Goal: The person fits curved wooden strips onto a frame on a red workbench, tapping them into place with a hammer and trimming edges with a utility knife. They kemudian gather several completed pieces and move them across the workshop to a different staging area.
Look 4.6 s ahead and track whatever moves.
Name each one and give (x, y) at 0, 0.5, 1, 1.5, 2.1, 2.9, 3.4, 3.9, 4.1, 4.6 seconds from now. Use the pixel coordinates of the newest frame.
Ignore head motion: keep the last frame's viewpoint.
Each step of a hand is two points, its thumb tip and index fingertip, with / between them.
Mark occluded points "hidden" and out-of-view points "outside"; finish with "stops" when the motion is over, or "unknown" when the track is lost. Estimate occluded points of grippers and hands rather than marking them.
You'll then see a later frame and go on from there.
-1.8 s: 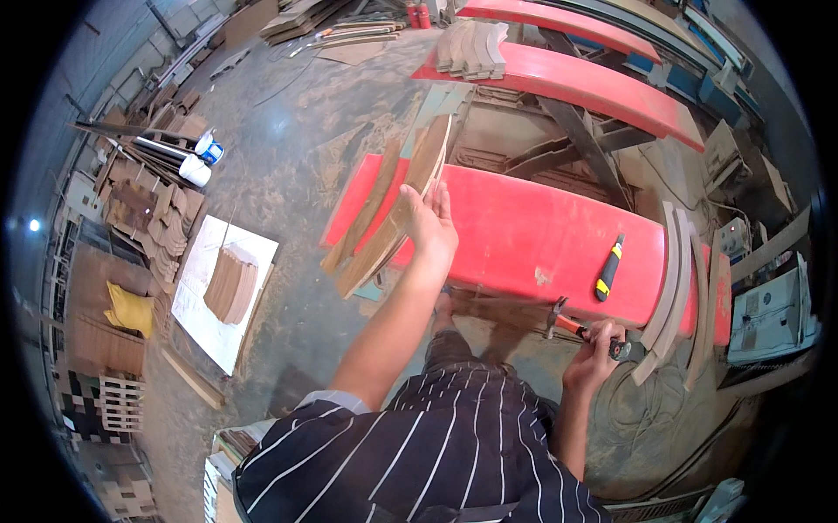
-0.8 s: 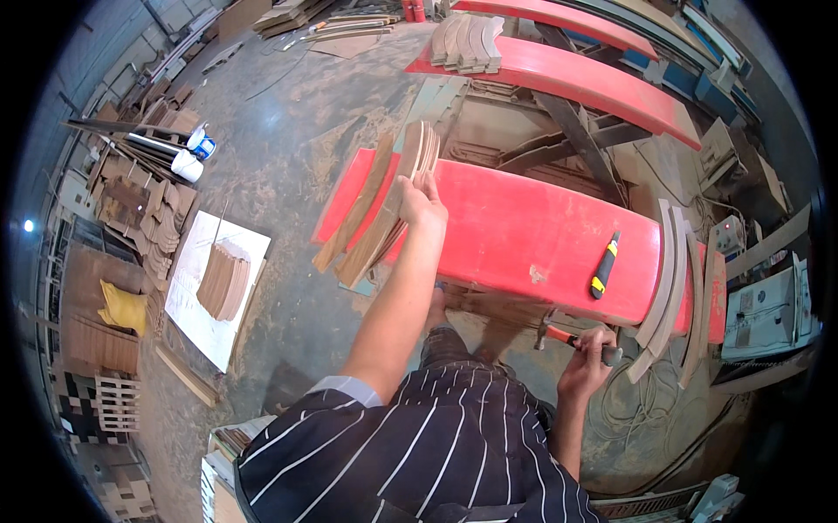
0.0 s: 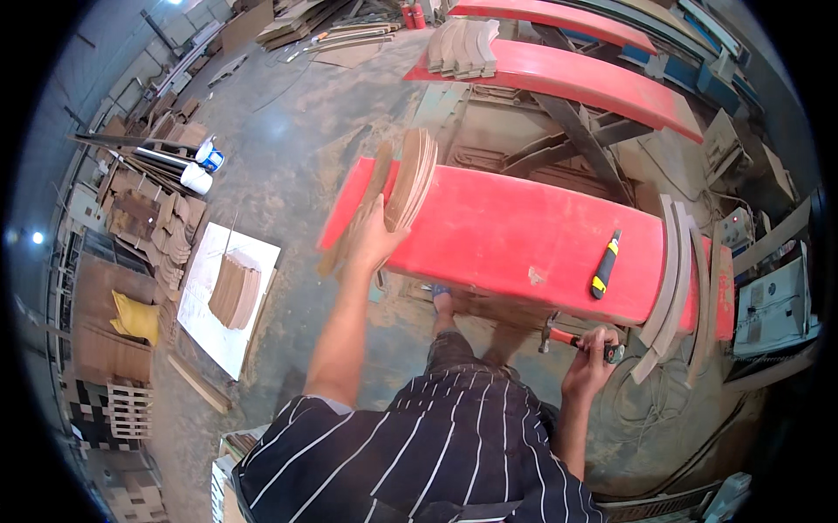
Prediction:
claw hammer with orange and black handle: (574, 340) (578, 342) (600, 401) (581, 478) (609, 380) (599, 354) (571, 240) (540, 227) stops
curved wooden strip: (670, 272) (670, 272) (670, 272) (674, 273) (578, 230) (532, 241) (529, 238) stops
left hand: (408, 225)/(383, 193) (400, 216)/(386, 188) (594, 326)/(600, 314) (638, 316)/(637, 318) (522, 298)/(528, 293) (466, 291)/(459, 282) (533, 263)/(534, 218) (535, 274)/(531, 226) (536, 275)/(532, 227) (540, 273)/(539, 226)
right hand: (602, 332)/(598, 345) (599, 334)/(597, 348) (621, 399)/(609, 413) (610, 484)/(594, 495) (651, 379)/(637, 396) (641, 340)/(624, 353) (584, 158)/(570, 192) (496, 146)/(508, 176) (489, 149)/(503, 179) (497, 154)/(505, 183)

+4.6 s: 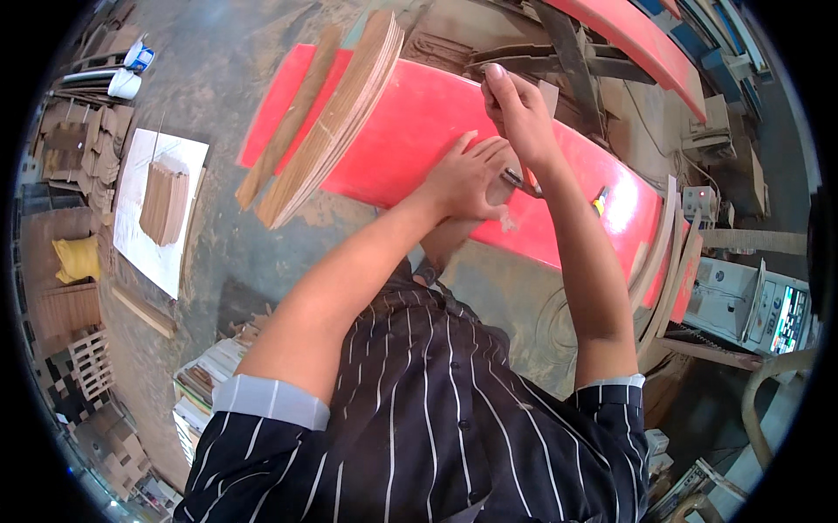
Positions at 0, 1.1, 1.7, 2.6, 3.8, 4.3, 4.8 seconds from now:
claw hammer with orange and black handle: (521, 163) (523, 152) (599, 221) (549, 305) (509, 248) (522, 220) (495, 206)
curved wooden strip: (504, 180) (502, 184) (512, 171) (504, 166) (528, 151) stops
left hand: (506, 207)/(514, 153) (504, 203)/(511, 175) (507, 194)/(530, 144) (514, 174)/(526, 155) (520, 177)/(528, 142) (517, 172)/(525, 151) (525, 183)/(541, 154)
right hand: (490, 65)/(490, 102) (519, 97)/(517, 132) (690, 253)/(659, 250) (594, 267)/(580, 284) (556, 211)/(543, 225) (541, 139)/(532, 155) (434, 124)/(448, 140)

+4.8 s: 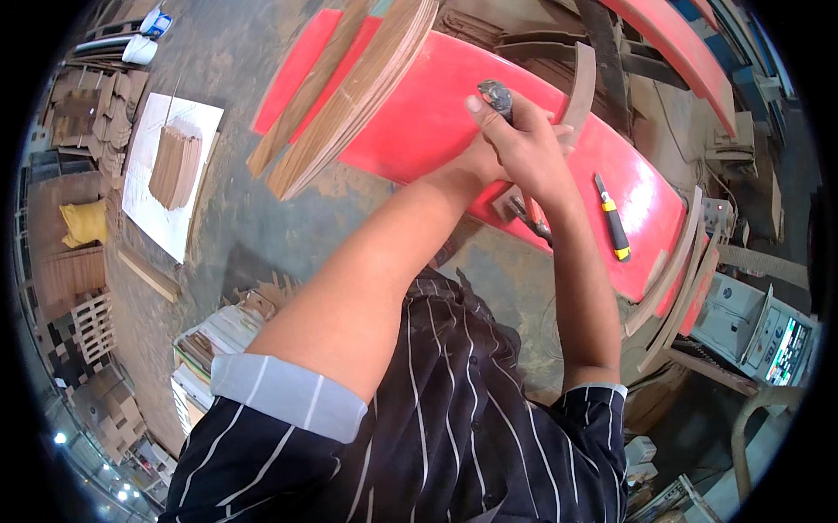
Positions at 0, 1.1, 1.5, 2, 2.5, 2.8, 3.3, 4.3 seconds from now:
claw hammer with orange and black handle: (526, 196) (518, 162) (519, 173) (578, 213) (613, 277) (602, 293) (601, 308) (553, 266)
left hand: (555, 175)/(574, 148) (555, 179)/(580, 147) (555, 173)/(576, 152) (554, 174)/(579, 148) (550, 166)/(575, 142) (551, 165)/(575, 137) (553, 157)/(570, 134) (553, 130)/(561, 121)
right hand: (472, 102)/(483, 121) (476, 151)/(496, 168) (484, 182)/(502, 190) (629, 195)/(606, 204) (696, 287)/(660, 290) (688, 311)/(660, 319) (664, 346)/(643, 341) (532, 318)/(530, 316)

